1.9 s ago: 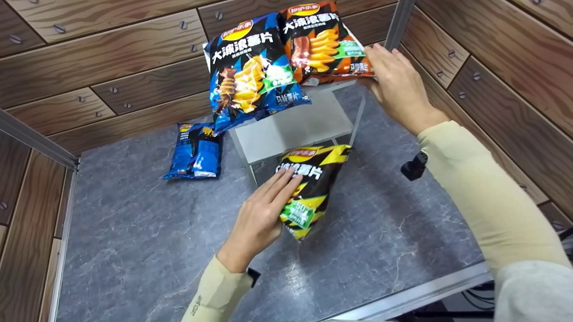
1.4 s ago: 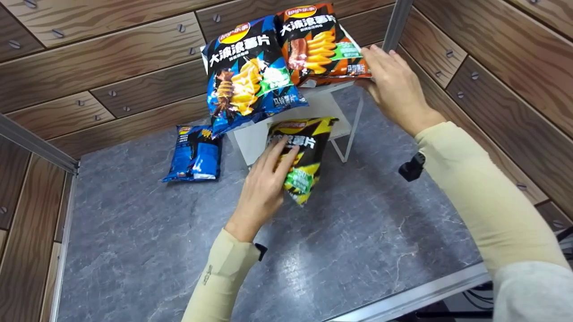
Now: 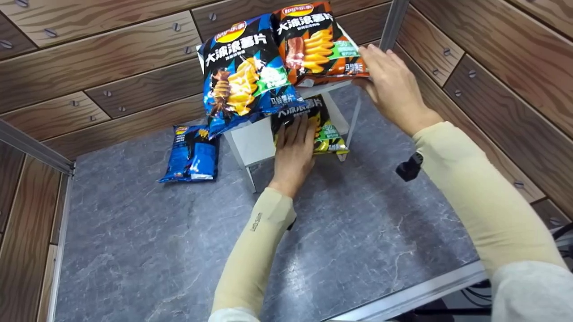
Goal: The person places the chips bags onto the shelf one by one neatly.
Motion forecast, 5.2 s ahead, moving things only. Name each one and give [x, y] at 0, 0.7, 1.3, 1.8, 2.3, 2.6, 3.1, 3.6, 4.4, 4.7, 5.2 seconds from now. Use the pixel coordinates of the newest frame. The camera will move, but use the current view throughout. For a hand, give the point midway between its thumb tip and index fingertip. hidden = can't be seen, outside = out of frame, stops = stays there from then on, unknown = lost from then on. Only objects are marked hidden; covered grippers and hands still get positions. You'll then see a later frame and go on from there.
yellow and black chips bag: [309, 126] [318, 117] stops
small blue and black chips bag: [192, 154] [192, 154] [192, 154] [192, 154] [192, 154] [192, 154] [192, 154] [191, 153] [197, 162] [202, 169] [208, 176]
left hand: [319, 140] [320, 126] [327, 135] [317, 148] [281, 179] [249, 184] [214, 173] [216, 171] [216, 180] [221, 187] [221, 197]

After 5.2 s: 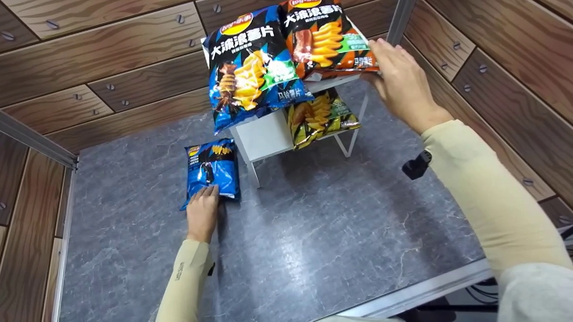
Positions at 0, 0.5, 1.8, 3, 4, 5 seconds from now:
small blue and black chips bag: [212, 172] [208, 167] [209, 193] [208, 189] [208, 195] [241, 217]
left hand: [225, 193] [216, 189] [206, 215] [239, 203] [212, 208] [229, 224]

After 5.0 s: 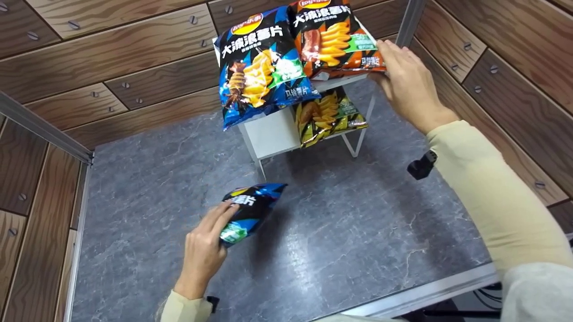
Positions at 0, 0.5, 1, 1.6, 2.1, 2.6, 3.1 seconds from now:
small blue and black chips bag: [247, 211] [269, 199] [284, 166] [288, 132] [279, 122] [278, 122] [282, 125]
left hand: [235, 220] [252, 208] [269, 178] [284, 142] [282, 127] [289, 129] [305, 140]

